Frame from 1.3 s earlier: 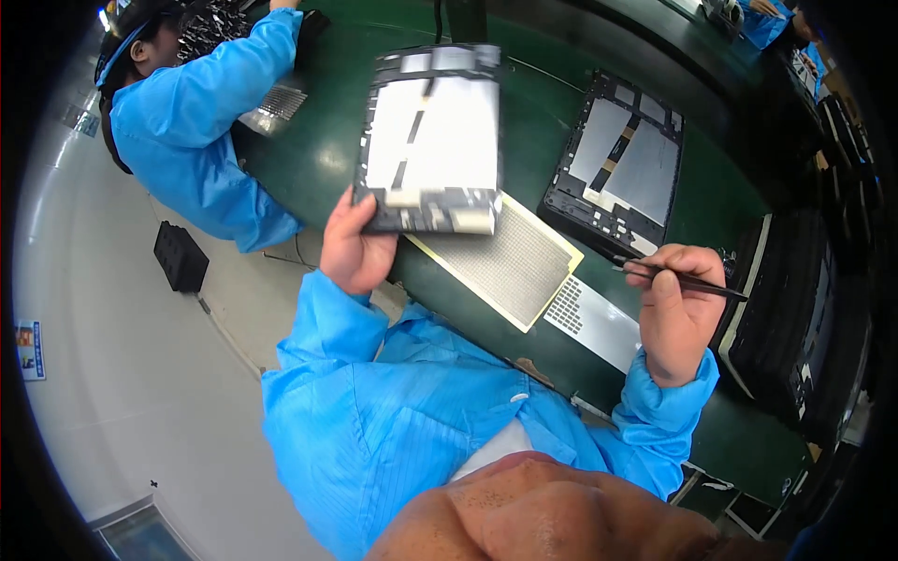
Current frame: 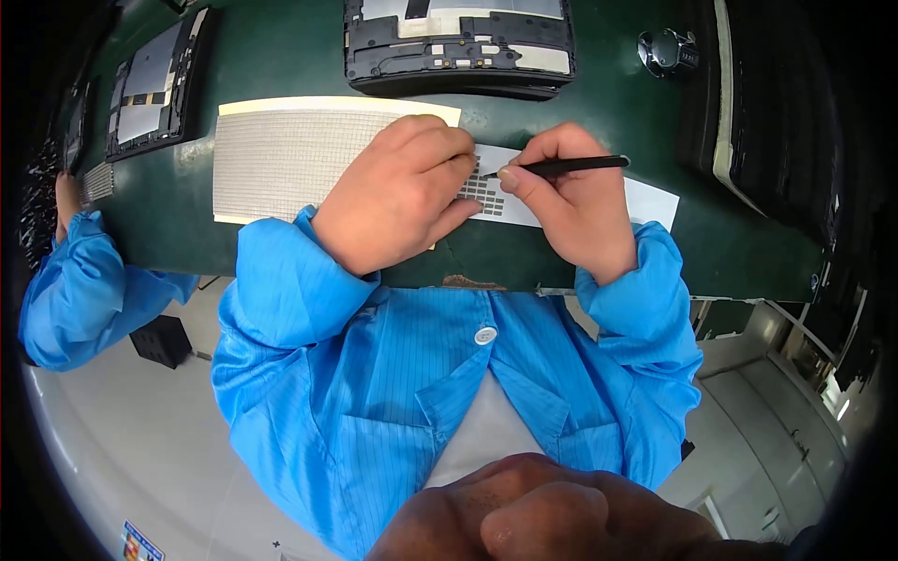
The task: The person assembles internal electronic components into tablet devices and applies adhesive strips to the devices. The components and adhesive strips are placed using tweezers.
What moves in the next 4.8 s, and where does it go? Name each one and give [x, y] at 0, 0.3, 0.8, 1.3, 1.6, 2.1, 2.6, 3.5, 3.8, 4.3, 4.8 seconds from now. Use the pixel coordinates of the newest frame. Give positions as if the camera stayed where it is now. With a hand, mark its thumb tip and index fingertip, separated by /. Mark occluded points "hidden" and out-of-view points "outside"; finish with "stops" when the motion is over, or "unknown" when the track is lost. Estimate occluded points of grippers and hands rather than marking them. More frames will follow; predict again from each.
black tweezers: [557, 167] [575, 161] [559, 168] [601, 141] [570, 41] [564, 60] [531, 128] [551, 26] [544, 26] [561, 120] [530, 127]
left hand: [459, 207]/[473, 164] [461, 207]/[472, 164] [449, 216]/[466, 167] [450, 215]/[461, 168] [425, 121]/[429, 82] [428, 110]/[454, 84] [389, 120]/[405, 99] [400, 133]/[412, 95] [404, 132]/[417, 90] [402, 118]/[445, 71] [403, 119]/[448, 72]
right hand: [509, 176]/[521, 165] [527, 167]/[539, 159] [511, 181]/[522, 168] [555, 145]/[569, 129] [496, 57]/[510, 46] [489, 72]/[505, 55] [478, 136]/[492, 125] [482, 43]/[497, 30] [477, 44]/[491, 30] [505, 123]/[522, 108] [477, 138]/[489, 127]

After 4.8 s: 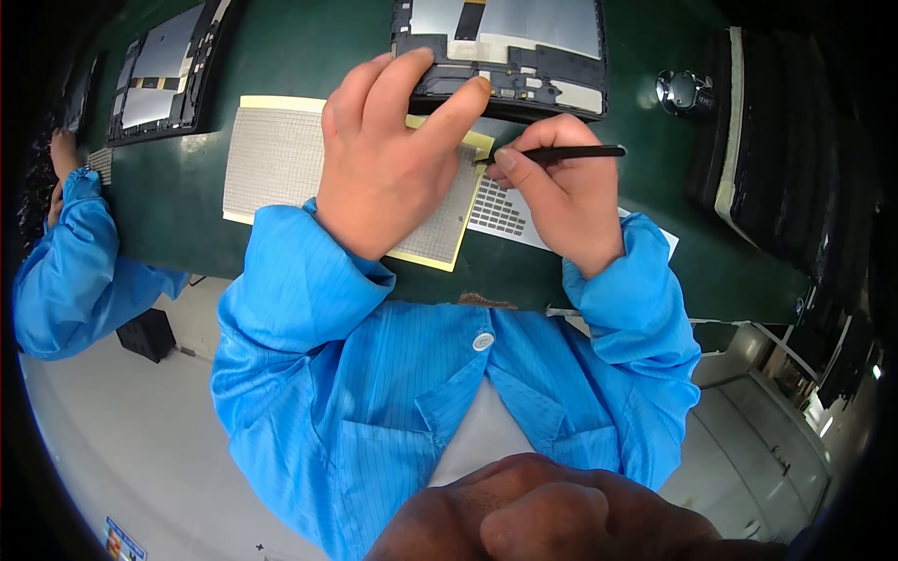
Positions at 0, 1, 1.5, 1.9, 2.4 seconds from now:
black tweezers: [553, 154] [626, 113] [667, 86] [629, 96] [610, 94]
black tablet frame with silver panel: [500, 36] [500, 36] outside [213, 72] [143, 84]
left hand: [429, 133]/[484, 94] [439, 137]/[469, 86] [441, 64]/[403, 13] [205, 191]/[171, 158] [161, 97]/[140, 124]
right hand: [502, 160]/[514, 150] [554, 113]/[572, 95] [648, 62]/[658, 57] [604, 89]/[612, 71] [554, 90]/[561, 75]

